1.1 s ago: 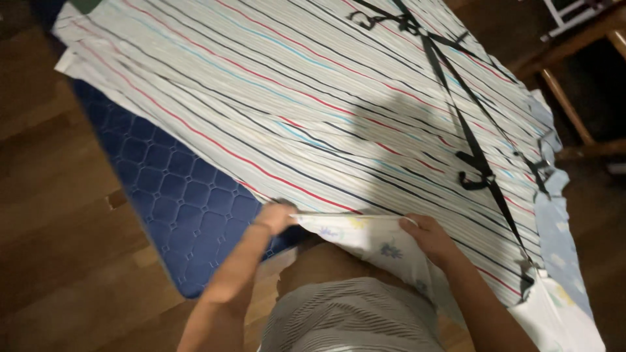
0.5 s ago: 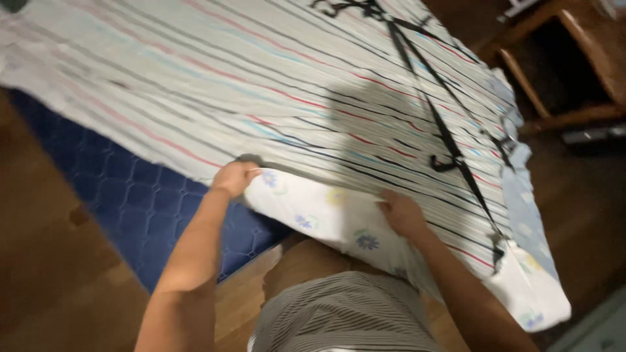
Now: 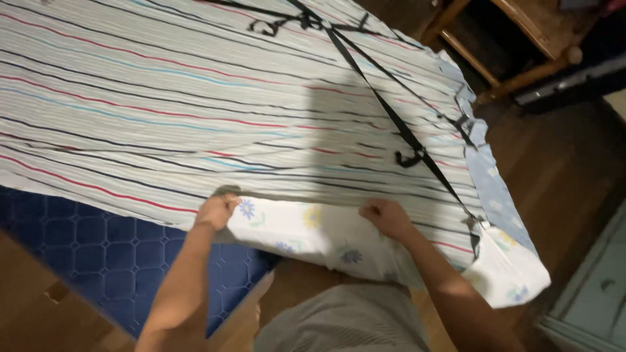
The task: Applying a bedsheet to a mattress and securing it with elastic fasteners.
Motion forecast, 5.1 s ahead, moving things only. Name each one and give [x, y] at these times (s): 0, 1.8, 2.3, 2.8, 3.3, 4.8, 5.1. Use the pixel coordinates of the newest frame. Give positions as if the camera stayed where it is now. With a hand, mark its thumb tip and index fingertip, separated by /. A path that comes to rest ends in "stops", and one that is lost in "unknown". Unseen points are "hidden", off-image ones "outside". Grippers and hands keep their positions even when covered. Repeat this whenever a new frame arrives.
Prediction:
white floral bedsheet: [308, 230] hidden [332, 225] [339, 243] stops
black elastic sheet fastener straps: [328, 27] outside outside [262, 55] [262, 51] stops
right hand: [361, 210]/[367, 212] [269, 49]/[266, 48] [312, 189]/[312, 194] [290, 202]/[293, 209] [288, 202]/[291, 205] [289, 208]/[293, 207] [291, 208]/[294, 209]

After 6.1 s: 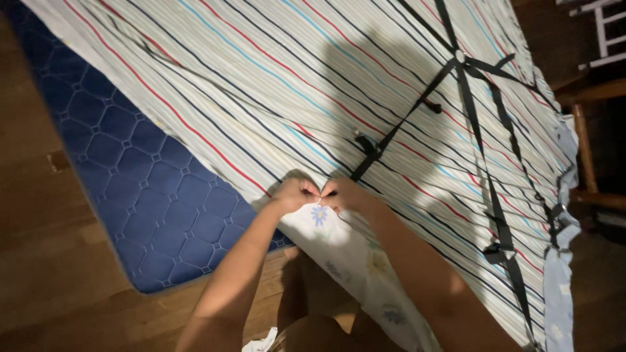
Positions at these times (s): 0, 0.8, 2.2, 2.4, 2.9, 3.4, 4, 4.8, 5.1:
white floral bedsheet: [344, 252] [347, 258] [343, 256] [345, 259] [333, 247] [328, 246] [337, 240] [382, 226] [335, 185]
black elastic sheet fastener straps: [459, 59] [459, 65] [481, 77] [482, 82] [475, 80] [469, 79] [510, 70] [530, 69] [530, 75]
left hand: [317, 199]/[318, 196] [319, 208]/[319, 202] [258, 209]/[260, 202] [262, 206]/[263, 199] [272, 195]/[270, 192] [283, 198]/[279, 199] [289, 198]/[290, 199] [327, 185]/[325, 185] [320, 175]/[324, 172]
right hand: [323, 204]/[325, 202] [329, 200]/[328, 198] [359, 152]/[359, 148] [312, 149]/[318, 144] [313, 171]/[314, 171] [308, 184]/[313, 188] [323, 183]/[327, 184] [331, 183]/[337, 181] [344, 189]/[350, 187]

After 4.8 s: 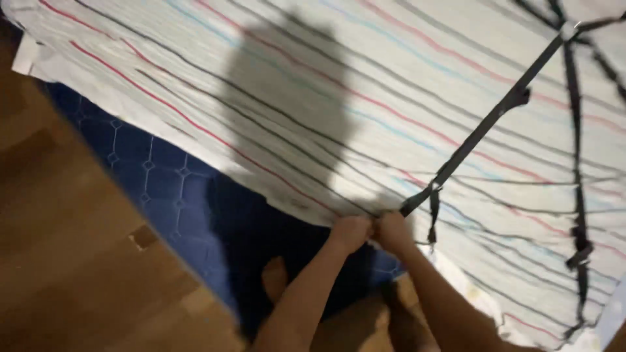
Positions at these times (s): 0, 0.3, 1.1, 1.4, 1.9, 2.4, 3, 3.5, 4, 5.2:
white floral bedsheet: [445, 269] [372, 234] [396, 220] [379, 207] [347, 193] [361, 196] [359, 183] [360, 180] [352, 170] [330, 159]
black elastic sheet fastener straps: [567, 32] [571, 40] [504, 124] [487, 133] [482, 195] [491, 164] [479, 171] [458, 161] [459, 158] [425, 149]
left hand: [365, 239]/[363, 239] [354, 232]/[357, 226] [274, 174]/[274, 171] [262, 178]/[262, 177] [260, 158]/[267, 153] [275, 136]/[275, 134] [289, 131]/[289, 127] [294, 125]/[290, 122] [302, 152]/[294, 135] [332, 144]/[330, 145]
right hand: [369, 237]/[375, 230] [386, 238]/[391, 233] [390, 212]/[397, 211] [384, 212]/[391, 209] [428, 222]/[440, 220] [420, 215]/[430, 216] [417, 204]/[422, 203] [399, 165]/[395, 161] [395, 165]/[406, 156] [345, 141]/[344, 140]

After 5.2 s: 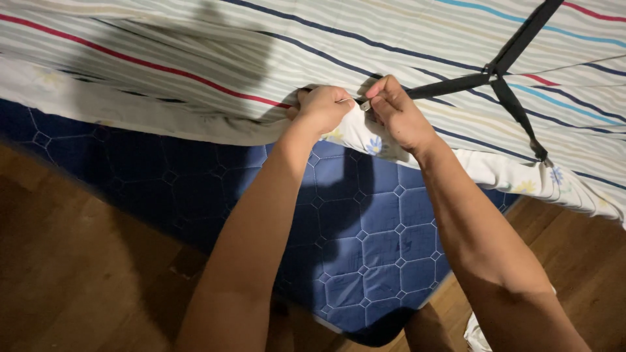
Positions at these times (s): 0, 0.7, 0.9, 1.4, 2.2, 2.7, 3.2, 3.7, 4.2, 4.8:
white floral bedsheet: [367, 139] [364, 133] [361, 134] [370, 133] [551, 164] stops
black elastic sheet fastener straps: [494, 72] [449, 31] [446, 32] [449, 30] [482, 61] [481, 50] [461, 56] [472, 63] [454, 70] [453, 64]
left hand: [353, 104]/[350, 105] [359, 103]/[356, 104] [357, 99]/[353, 101] [353, 103]/[352, 106] [418, 108]/[418, 117] [432, 117]/[434, 123] [416, 116]/[415, 114] [418, 132]/[416, 132] [401, 126]/[401, 119] [402, 146]/[395, 129]
right hand: [372, 97]/[369, 95] [371, 92]/[372, 94] [368, 93]/[368, 97] [373, 90]/[370, 85] [404, 163]/[399, 159] [422, 177]/[416, 172] [492, 113]/[490, 95] [463, 82]/[477, 66] [489, 116]/[473, 114] [444, 139]/[446, 140]

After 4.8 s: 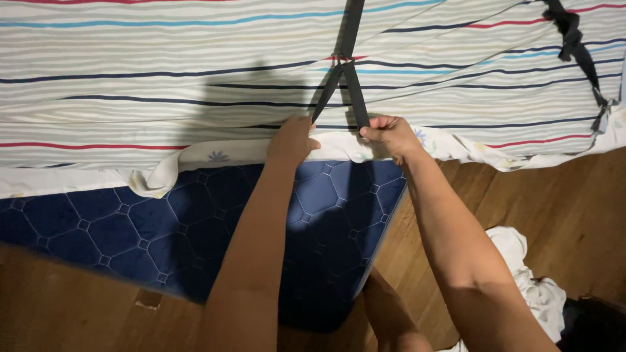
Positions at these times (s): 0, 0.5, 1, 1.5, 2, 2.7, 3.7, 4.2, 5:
white floral bedsheet: [337, 148] [332, 149] [335, 158] [320, 159] [308, 160] [314, 149] [278, 158] [286, 152] [275, 155]
left hand: [321, 147]/[311, 132] [321, 142]/[319, 139] [317, 156]/[315, 147] [323, 166]/[315, 158] [325, 159]/[318, 139] [317, 142]/[309, 136] [333, 148]/[322, 136] [324, 149]/[322, 140] [329, 140]/[327, 137]
right hand: [360, 131]/[362, 131] [360, 133]/[366, 133] [357, 141]/[367, 137] [341, 152]/[345, 146] [345, 137]/[351, 130] [347, 115]/[358, 118] [327, 143]/[329, 143] [340, 131]/[347, 139] [344, 119]/[346, 123]

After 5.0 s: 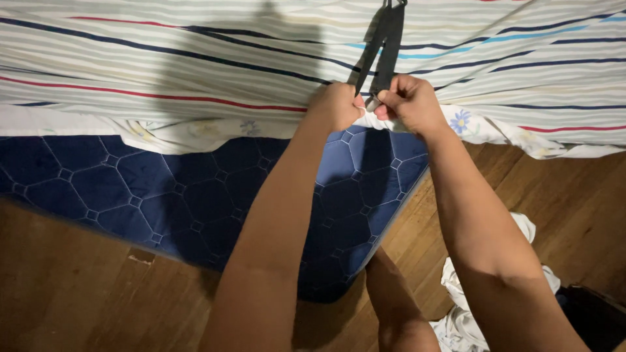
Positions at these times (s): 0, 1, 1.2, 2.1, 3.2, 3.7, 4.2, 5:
left hand: [360, 113]/[358, 109] [360, 100]/[355, 100] [361, 101]/[355, 101] [360, 107]/[358, 101] [368, 107]/[362, 101] [361, 104]/[363, 107] [362, 104]/[359, 103] [366, 98]/[358, 100]
right hand: [381, 91]/[382, 96] [370, 109]/[367, 90] [365, 110]/[368, 98] [366, 105]/[369, 102] [379, 99]/[382, 95] [375, 103]/[379, 98] [366, 104]/[372, 105] [377, 101]/[383, 100]

